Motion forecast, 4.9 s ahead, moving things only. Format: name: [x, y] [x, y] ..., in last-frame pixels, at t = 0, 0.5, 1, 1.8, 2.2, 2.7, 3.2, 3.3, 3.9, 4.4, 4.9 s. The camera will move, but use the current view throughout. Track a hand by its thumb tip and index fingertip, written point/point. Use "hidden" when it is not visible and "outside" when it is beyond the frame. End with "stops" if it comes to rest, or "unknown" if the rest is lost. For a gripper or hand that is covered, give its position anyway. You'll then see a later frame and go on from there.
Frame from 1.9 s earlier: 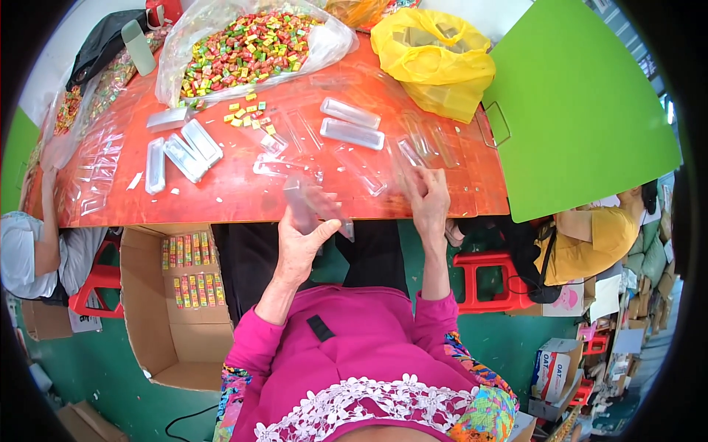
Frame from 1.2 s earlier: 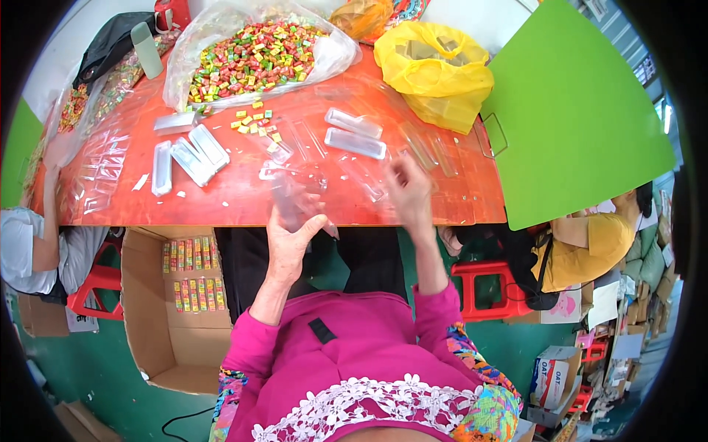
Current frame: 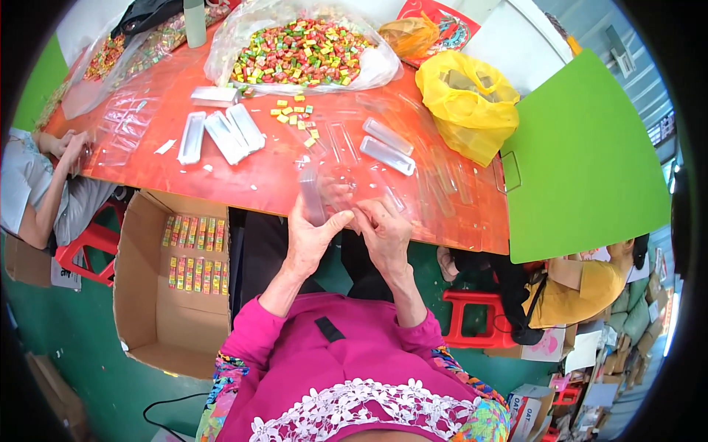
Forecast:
stack of clear plastic trays: [312, 197] [285, 189] [288, 188] [266, 197] [271, 174] [256, 171] stops
stack of clear plastic trays: [387, 156] [387, 156] [387, 156] [387, 156] [383, 154] [379, 157] [296, 230] [295, 231] [309, 245] [302, 250] [303, 250]
stack of clear plastic trays: [387, 136] [387, 136] [387, 136] [387, 136] [387, 136] [387, 136] [388, 135] [388, 136] [316, 220] [309, 226] [311, 228]
left hand: [348, 212]/[332, 180] [321, 196]/[302, 171] [321, 197]/[309, 174] [278, 200]/[264, 178] [276, 189]/[267, 160] [318, 187]/[311, 163] [299, 203]/[304, 195] [303, 210]/[305, 197] [324, 234]/[321, 215] [317, 241]/[312, 216] [319, 242]/[314, 219]
right hand: [357, 213]/[362, 207] [345, 190]/[350, 187] [418, 131]/[420, 125] [404, 130]/[407, 120] [396, 171]/[397, 161] [389, 178]/[389, 169] [400, 151]/[402, 142] [402, 152]/[404, 145] [368, 210]/[374, 190] [346, 179]/[352, 161] [405, 177]/[405, 164]

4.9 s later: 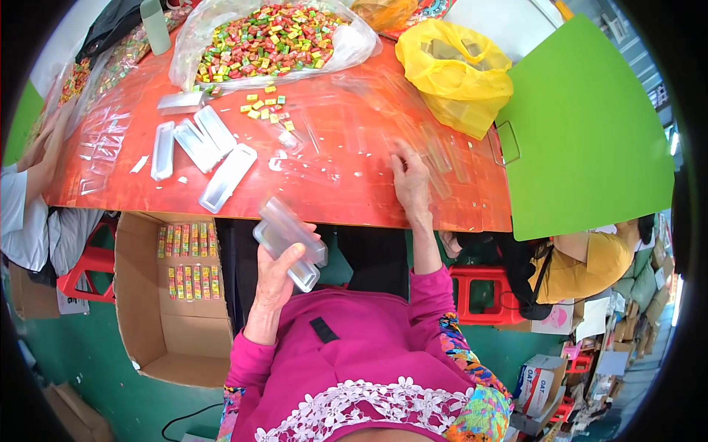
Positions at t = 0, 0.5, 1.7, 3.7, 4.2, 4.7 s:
stack of clear plastic trays: [287, 256] [288, 248] [308, 237] [301, 235] [298, 226] [281, 226]
stack of clear plastic trays: [293, 230] [295, 220] [317, 212] [306, 209] [307, 209] [281, 208]
left hand: [303, 246]/[297, 219] [305, 235]/[297, 206] [335, 229]/[320, 199] [322, 224]/[315, 197] [332, 226]/[312, 198] [302, 216]/[283, 192]
right hand: [393, 160]/[392, 146] [377, 168]/[380, 157] [354, 212]/[354, 202] [339, 222]/[334, 222] [340, 219]/[342, 211] [358, 153]/[362, 147]

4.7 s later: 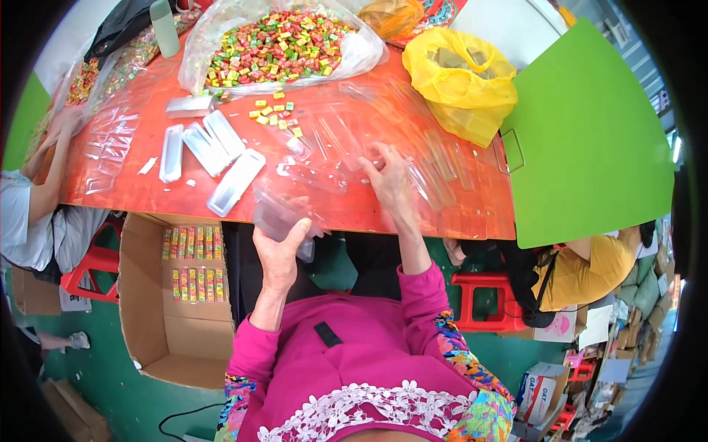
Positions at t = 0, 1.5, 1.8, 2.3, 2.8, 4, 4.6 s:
stack of clear plastic trays: [285, 232] [340, 226] [326, 226] [360, 225] [343, 232] [351, 234] [322, 234]
stack of clear plastic trays: [285, 214] [346, 209] [334, 210] [368, 214] [353, 219] [358, 212] [321, 203]
left hand: [306, 222]/[287, 198] [365, 229]/[352, 195] [353, 223]/[339, 197] [386, 235]/[375, 201] [368, 236]/[357, 204] [375, 229]/[363, 195] [343, 218]/[331, 196]
right hand: [362, 160]/[366, 155] [372, 226]/[377, 217] [439, 184]/[439, 180] [385, 231]/[390, 222] [481, 194]/[486, 191] [395, 227]/[397, 217] [413, 172]/[416, 171]

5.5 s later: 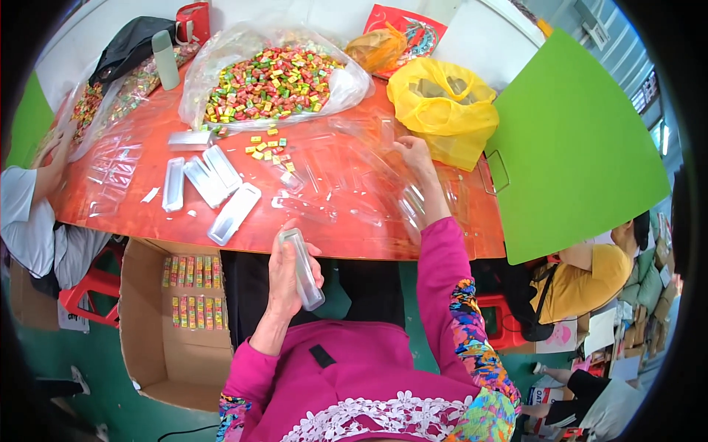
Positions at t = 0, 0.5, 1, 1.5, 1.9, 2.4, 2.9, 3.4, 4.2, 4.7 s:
stack of clear plastic trays: [302, 269] [299, 250] [303, 252] [276, 241] [266, 245] [278, 240] [266, 235] [271, 236] [272, 236] [287, 242]
left hand: [287, 240]/[292, 222] [286, 237]/[293, 217] [315, 261]/[299, 228] [287, 246]/[277, 227] [273, 242]/[280, 220] [310, 252]/[291, 225] [298, 243]/[283, 221] [300, 243]/[284, 222] [276, 231]/[271, 208] [293, 244]/[293, 222]
right hand: [392, 145]/[392, 142] [315, 258]/[315, 251] [329, 259]/[328, 249] [317, 239]/[320, 234] [324, 239]/[321, 239] [321, 246]/[319, 240] [309, 244]/[307, 236] [376, 146]/[379, 142] [371, 171]/[373, 170] [354, 134]/[359, 123]

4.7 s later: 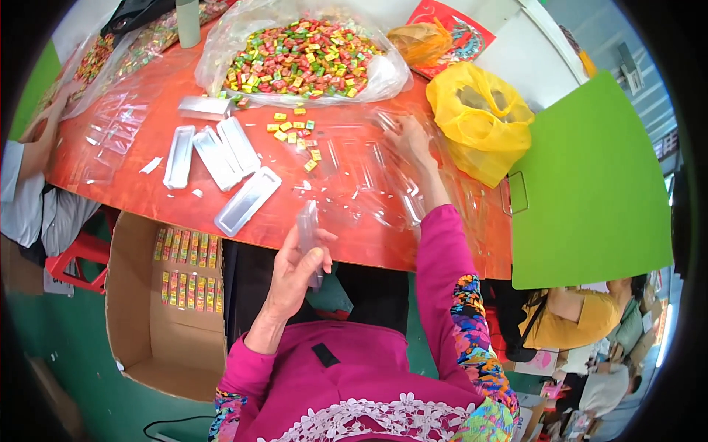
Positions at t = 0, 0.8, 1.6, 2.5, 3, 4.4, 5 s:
stack of clear plastic trays: [311, 243] [318, 250] [329, 257] [310, 253] [310, 253] [328, 256] [321, 258]
left hand: [318, 247]/[319, 220] [326, 263]/[310, 219] [342, 272]/[321, 231] [323, 266]/[304, 226] [324, 260]/[304, 226] [343, 267]/[324, 231] [333, 270]/[315, 229]
right hand: [389, 129]/[396, 118] [376, 204]/[376, 192] [349, 264]/[351, 253] [338, 255]/[337, 244] [379, 197]/[381, 189] [352, 257]/[357, 247] [417, 128]/[417, 133]

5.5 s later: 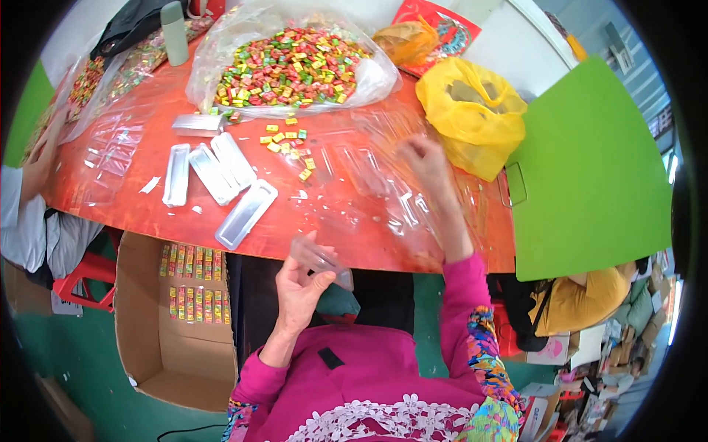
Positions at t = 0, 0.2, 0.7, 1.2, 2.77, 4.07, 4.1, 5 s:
stack of clear plastic trays: [322, 262] [333, 264] [340, 269] [334, 272] [321, 266] [316, 264] [317, 263] [324, 269]
left hand: [337, 274]/[316, 233] [347, 278]/[326, 236] [359, 282]/[337, 243] [349, 279]/[329, 244] [349, 267]/[337, 236] [342, 268]/[329, 239] [344, 269]/[331, 239] [327, 264]/[328, 242]
right hand: [401, 152]/[399, 150] [356, 266]/[355, 255] [362, 278]/[366, 269] [365, 275]/[372, 273] [435, 184]/[439, 182] [437, 209]/[441, 206] [434, 212]/[438, 208] [466, 216]/[471, 214]

